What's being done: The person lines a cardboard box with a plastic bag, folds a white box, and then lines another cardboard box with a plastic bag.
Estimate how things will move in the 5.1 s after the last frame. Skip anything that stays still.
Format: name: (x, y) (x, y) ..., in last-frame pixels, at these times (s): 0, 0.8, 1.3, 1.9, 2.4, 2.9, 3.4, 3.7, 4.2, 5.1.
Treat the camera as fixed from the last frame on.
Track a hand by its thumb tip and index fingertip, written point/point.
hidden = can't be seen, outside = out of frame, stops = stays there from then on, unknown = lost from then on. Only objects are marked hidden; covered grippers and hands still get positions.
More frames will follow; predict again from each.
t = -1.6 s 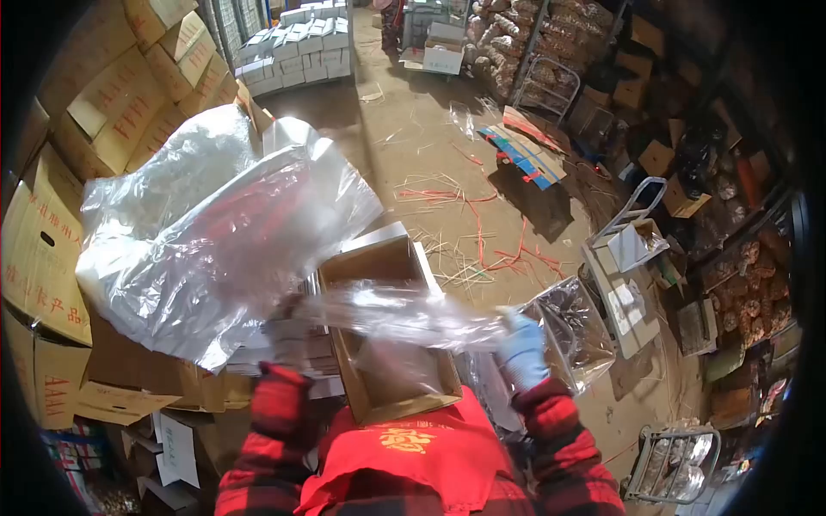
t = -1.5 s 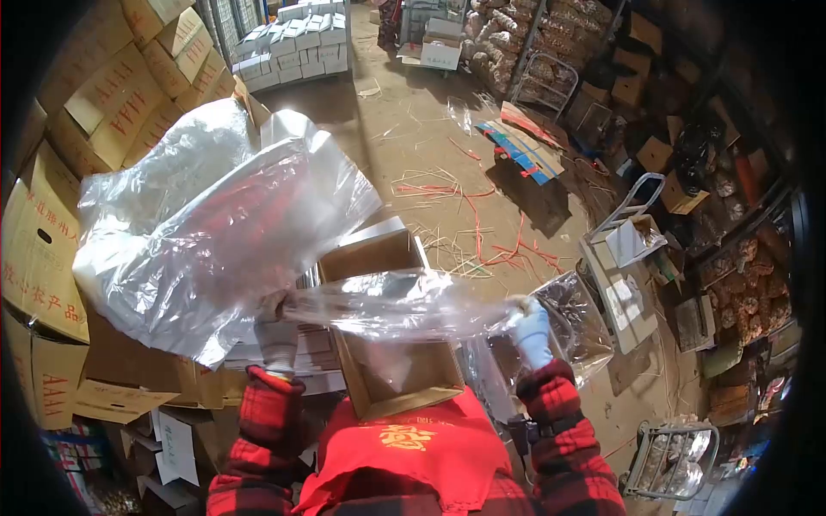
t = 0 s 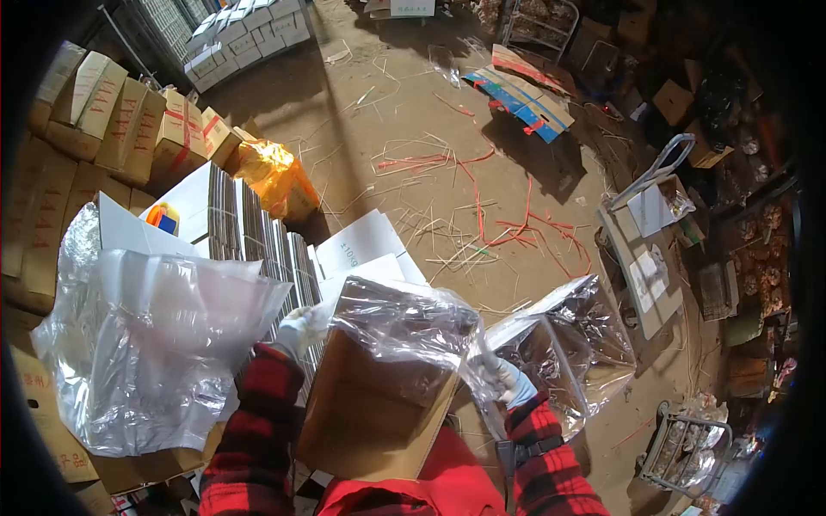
white cardboard box with brown interior: (381, 384) (370, 399) (357, 394) (373, 374) (369, 410) (364, 404) (371, 386) (368, 366) (390, 342) (409, 316)
clear plastic liner bag: (403, 325) (385, 376) (396, 351) (377, 333) (380, 373) (375, 380) (374, 379) (371, 361) (378, 349) (386, 332)
left hand: (308, 310)/(315, 310) (294, 423)/(295, 415) (333, 402)/(333, 396) (287, 396)/(296, 394) (292, 421)/(297, 412) (283, 431)/(290, 425) (315, 461)/(325, 450) (313, 410)/(333, 412) (297, 284)/(311, 287) (308, 269)/(313, 272)
right hand: (485, 358)/(473, 361) (452, 465)/(448, 457) (444, 441)/(439, 433) (442, 392)/(446, 383) (459, 454)/(440, 458) (453, 469)/(447, 463) (456, 458)/(448, 459) (443, 429)/(431, 428) (441, 275)/(440, 271) (436, 245)/(440, 245)

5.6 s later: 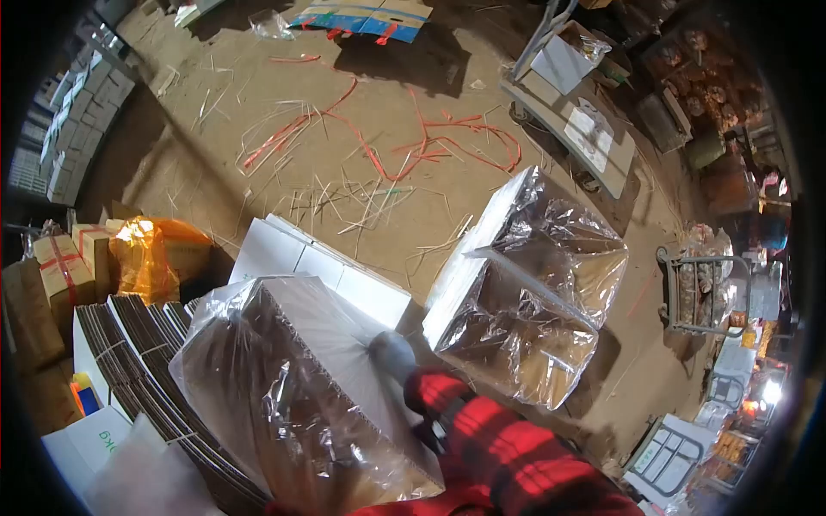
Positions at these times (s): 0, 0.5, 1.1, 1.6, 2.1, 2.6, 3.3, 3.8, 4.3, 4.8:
white cardboard box with brown interior: (307, 393) (319, 405) (559, 496) (611, 501) (608, 443) (646, 425) (652, 309) (638, 317) stops
clear plastic liner bag: (307, 393) (317, 426) outside outside (656, 472) (700, 460) (683, 312) (667, 321) stops
left hand: (333, 425)/(333, 424) (289, 461)/(286, 458) unknown
right hand: (370, 349)/(374, 349) (433, 447)/(435, 437) outside (646, 499)/(654, 492) (660, 493)/(652, 490) (670, 479)/(667, 475) (697, 372)/(690, 374) (560, 453)/(560, 437) outside outside

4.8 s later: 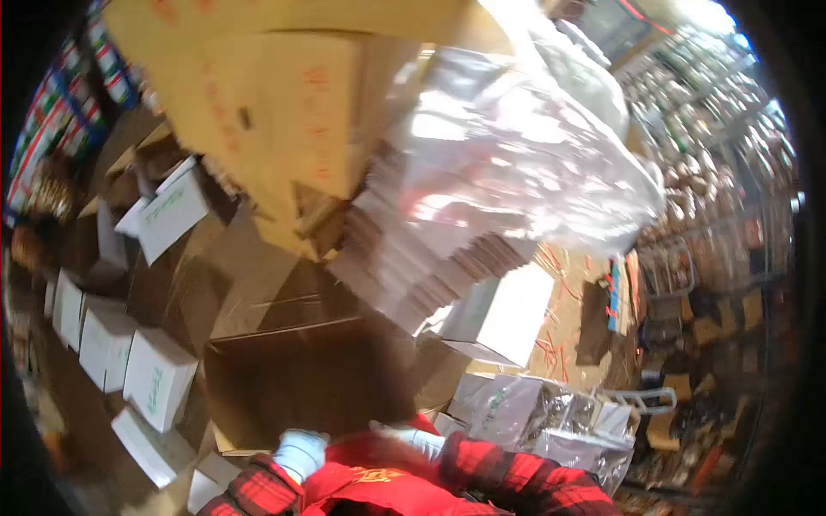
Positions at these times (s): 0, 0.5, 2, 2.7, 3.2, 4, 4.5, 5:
white cardboard box with brown interior: (310, 387) (596, 382) (606, 325) stops
clear plastic liner bag: hidden hidden (643, 230) (658, 235) (665, 236) (663, 226) (653, 199) (689, 224)
left hand: (323, 443)/(320, 444) (534, 389)/(540, 351) (658, 296)/(667, 283) (662, 309)/(663, 291) (662, 277)/(656, 278) (664, 287)/(662, 282) (689, 112)/(687, 101) (678, 332)/(687, 323)
right hand: (378, 425)/(371, 439) (576, 403)/(571, 398) (642, 299)/(634, 301) (658, 302)/(652, 298) (674, 305)/(664, 299) (667, 294)/(668, 291) (632, 256)/(635, 257) (680, 282)/(671, 245)

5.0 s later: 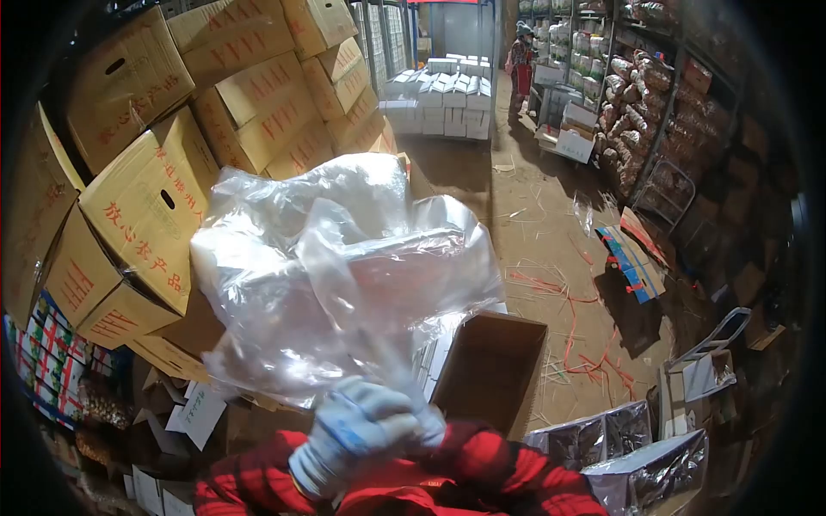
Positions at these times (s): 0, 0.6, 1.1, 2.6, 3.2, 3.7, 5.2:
clear plastic liner bag: (342, 316) (491, 422) (475, 442) (515, 419) (510, 409) (510, 393) (502, 413)
left hand: (405, 439)/(413, 425) (407, 359)/(418, 349) (461, 434)/(473, 415) (504, 400)/(524, 388) (507, 362)/(511, 341) (517, 427)/(520, 408) (497, 388)/(499, 381)
right hand: (362, 387)/(360, 342) (607, 433)/(606, 419) (496, 471)/(497, 468) (549, 429)/(549, 415) (541, 435)/(540, 429) (533, 417)/(530, 413) (550, 415)/(549, 416)

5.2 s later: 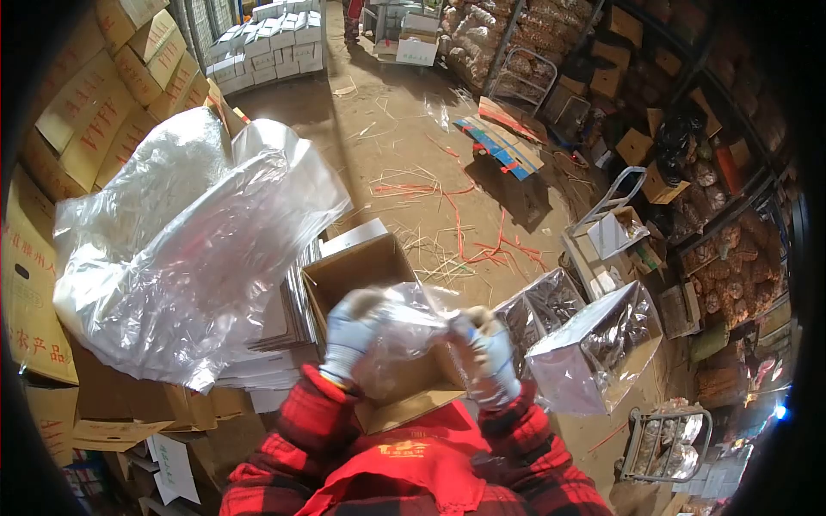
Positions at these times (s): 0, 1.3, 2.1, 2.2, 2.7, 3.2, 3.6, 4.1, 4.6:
white cardboard box with brown interior: (381, 332) (381, 332) (381, 332) (381, 332) (381, 332) (381, 332) (381, 332) (444, 272) (472, 275)
clear plastic liner bag: (403, 335) (397, 366) (376, 390) (383, 380) (403, 286) (389, 333) (392, 339) (403, 336) (368, 345)
left hand: (386, 309)/(384, 300) (313, 378)/(318, 367) (326, 317)/(331, 310) (299, 303)/(301, 296) (336, 244)/(333, 243) (343, 325)/(340, 326) (303, 371)/(303, 371) (342, 402)/(346, 399) (353, 305)/(354, 302)
right hand: (458, 320)/(457, 320) (462, 388)/(457, 386) (413, 367)/(410, 361) (455, 333)/(449, 330) (486, 249)/(480, 246) (466, 306)/(460, 305) (507, 355)/(502, 355) (468, 397)/(464, 393) (467, 286)/(460, 290)

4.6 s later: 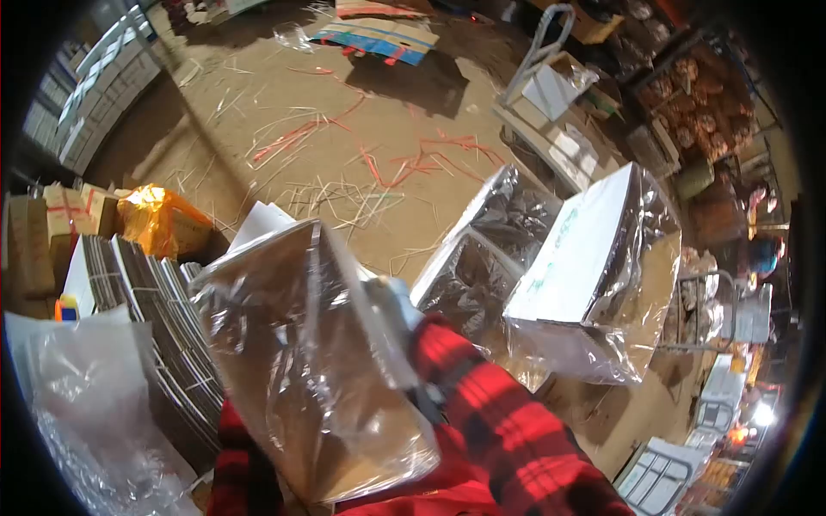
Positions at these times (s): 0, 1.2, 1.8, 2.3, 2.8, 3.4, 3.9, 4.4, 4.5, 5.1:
white cardboard box with brown interior: (596, 273) (601, 274) (609, 284) (603, 296) stops
white cardboard box with brown interior: (316, 361) (539, 219) (522, 226) stops
clear plastic liner bag: (316, 361) (590, 227) (567, 238) stops
white cardboard box with brown interior: hidden hidden hidden (372, 514) (372, 514) outside outside (280, 415) (282, 401) outside
left hand: (252, 367)/(253, 360) (505, 223)/(495, 207) unknown
right hand: (367, 286)/(363, 292) (639, 356)/(644, 355) (581, 386)/(585, 353) outside outside outside outside (341, 439)/(329, 412) (304, 429)/(288, 399) (154, 510)/(137, 505)

